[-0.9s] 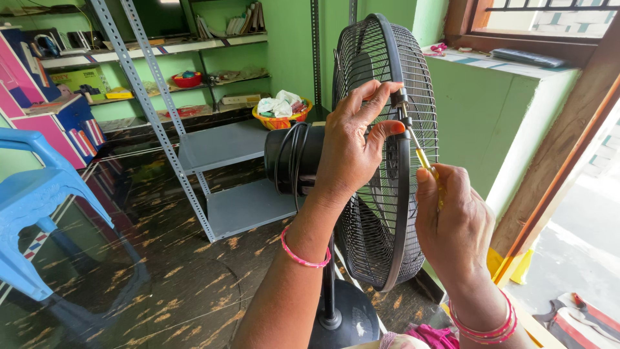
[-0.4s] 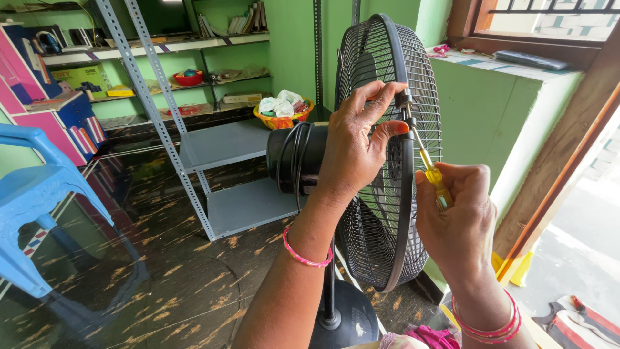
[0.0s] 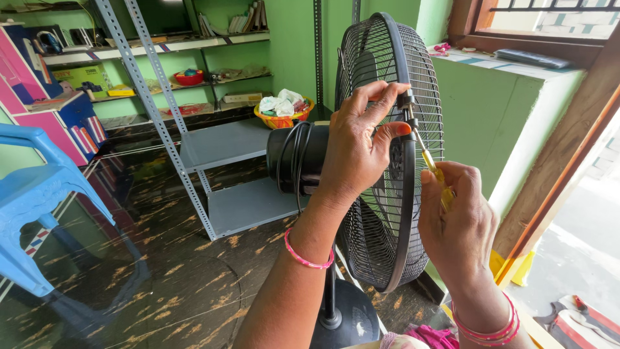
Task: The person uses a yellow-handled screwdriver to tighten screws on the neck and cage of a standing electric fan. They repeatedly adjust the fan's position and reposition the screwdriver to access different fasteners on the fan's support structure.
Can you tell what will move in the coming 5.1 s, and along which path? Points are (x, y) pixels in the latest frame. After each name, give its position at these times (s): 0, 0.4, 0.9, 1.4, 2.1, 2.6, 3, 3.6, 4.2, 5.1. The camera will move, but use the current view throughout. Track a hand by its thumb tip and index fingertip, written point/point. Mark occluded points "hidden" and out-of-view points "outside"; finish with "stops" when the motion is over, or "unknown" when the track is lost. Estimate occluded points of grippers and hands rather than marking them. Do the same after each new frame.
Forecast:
right hand: (427, 175)/(442, 171) (427, 189)/(442, 172) (429, 186)/(448, 166) (437, 185)/(443, 174) (429, 178)/(444, 163) (437, 185)/(439, 169) (436, 180)/(436, 165) (428, 180)/(436, 172) (433, 172)/(441, 165) (435, 181)/(447, 175)

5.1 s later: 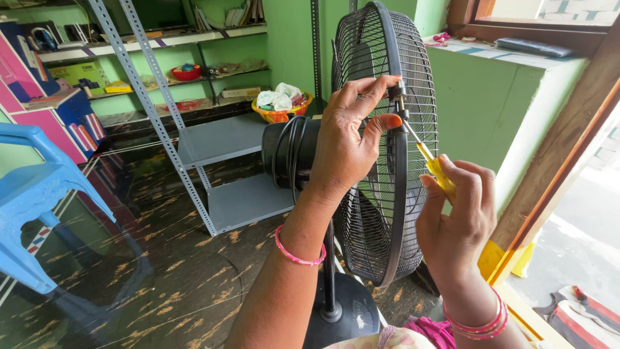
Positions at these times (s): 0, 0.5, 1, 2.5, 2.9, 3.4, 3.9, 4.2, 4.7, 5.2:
right hand: (433, 173)/(446, 168) (436, 181)/(437, 165) (426, 177)/(431, 155) (429, 183)/(436, 168) (427, 183)/(435, 167) (427, 181)/(434, 166) (430, 179)/(433, 165) (424, 181)/(429, 169) (428, 173)/(438, 164) (422, 175)/(431, 159)

